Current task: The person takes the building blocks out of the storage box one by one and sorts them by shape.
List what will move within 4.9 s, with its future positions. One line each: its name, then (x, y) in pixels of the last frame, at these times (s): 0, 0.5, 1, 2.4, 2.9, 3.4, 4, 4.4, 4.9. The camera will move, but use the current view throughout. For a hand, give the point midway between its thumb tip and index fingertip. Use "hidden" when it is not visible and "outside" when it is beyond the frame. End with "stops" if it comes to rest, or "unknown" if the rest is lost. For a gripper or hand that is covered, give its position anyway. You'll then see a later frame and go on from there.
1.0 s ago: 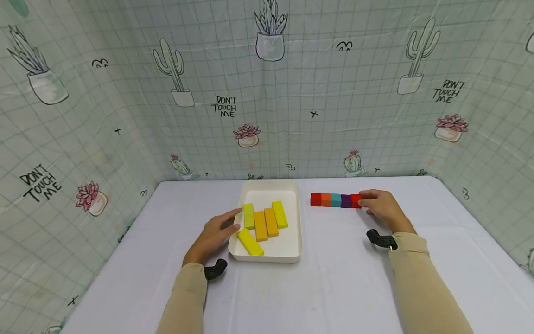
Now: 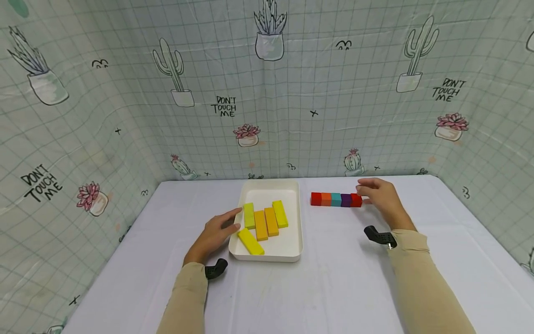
right hand: (357, 183) (329, 186) (297, 187) (278, 203) (279, 208) (278, 207) (278, 205) (278, 203) (277, 199)

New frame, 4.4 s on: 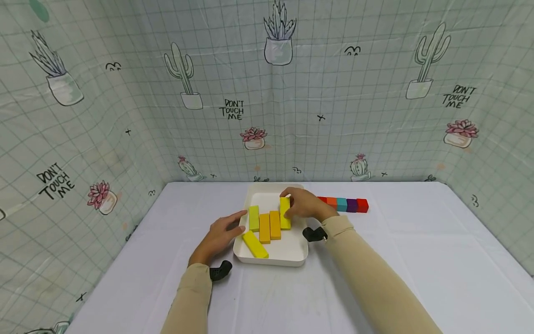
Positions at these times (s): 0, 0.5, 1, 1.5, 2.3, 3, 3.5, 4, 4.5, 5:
yellow rectangular block: (285, 212) (284, 209) (286, 204) (291, 200) (299, 205) (313, 209) (319, 213) (320, 219) (321, 224) (323, 226)
right hand: (284, 206) (282, 202) (285, 195) (291, 189) (301, 195) (315, 199) (321, 204) (322, 210) (323, 213) (324, 215)

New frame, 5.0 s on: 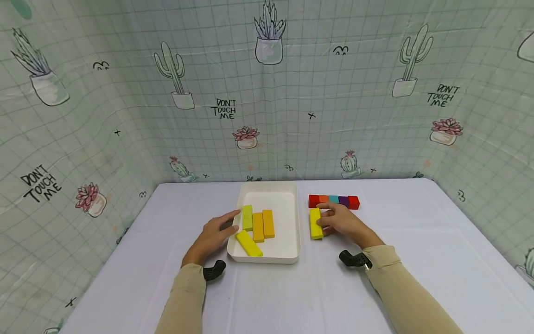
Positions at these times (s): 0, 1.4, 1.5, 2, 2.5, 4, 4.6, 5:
right hand: (317, 213) (318, 217) (318, 217) (319, 216) (319, 210) (273, 206) (269, 216) (269, 216)

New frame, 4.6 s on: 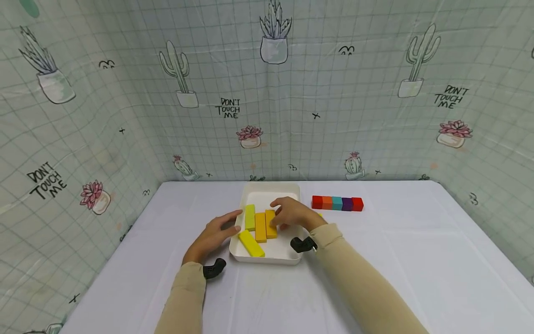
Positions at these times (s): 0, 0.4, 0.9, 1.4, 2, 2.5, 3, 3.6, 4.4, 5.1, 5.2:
orange rectangular block: (271, 225) (271, 224) (271, 224) (273, 221) (274, 219) (273, 213) (277, 205) (283, 206) (296, 204) (306, 203) (308, 203)
right hand: (272, 216) (272, 216) (273, 218) (275, 216) (276, 210) (275, 203) (281, 195) (288, 195) (301, 193) (311, 192) (312, 192)

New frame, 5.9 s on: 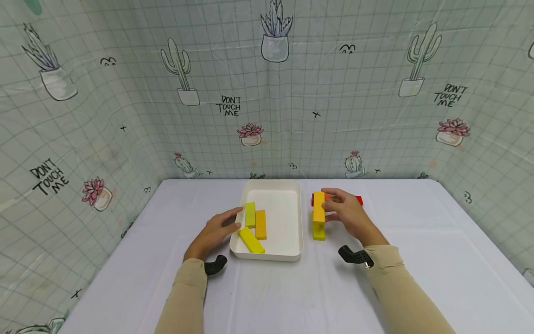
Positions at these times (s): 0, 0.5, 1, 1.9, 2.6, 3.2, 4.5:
orange rectangular block: (319, 208) (321, 209) (328, 213) (329, 223) stops
right hand: (323, 196) (326, 197) (331, 201) (331, 211) stops

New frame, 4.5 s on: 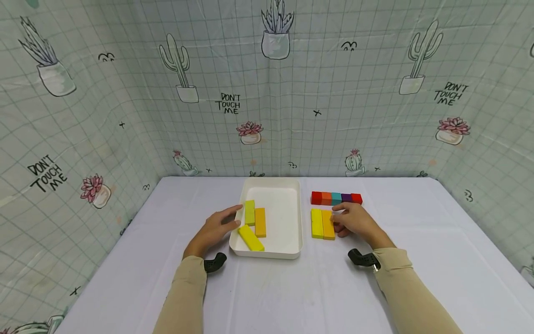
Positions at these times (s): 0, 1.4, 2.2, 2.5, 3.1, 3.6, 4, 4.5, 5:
right hand: (332, 213) (291, 193) (268, 206) (265, 208) (263, 213) stops

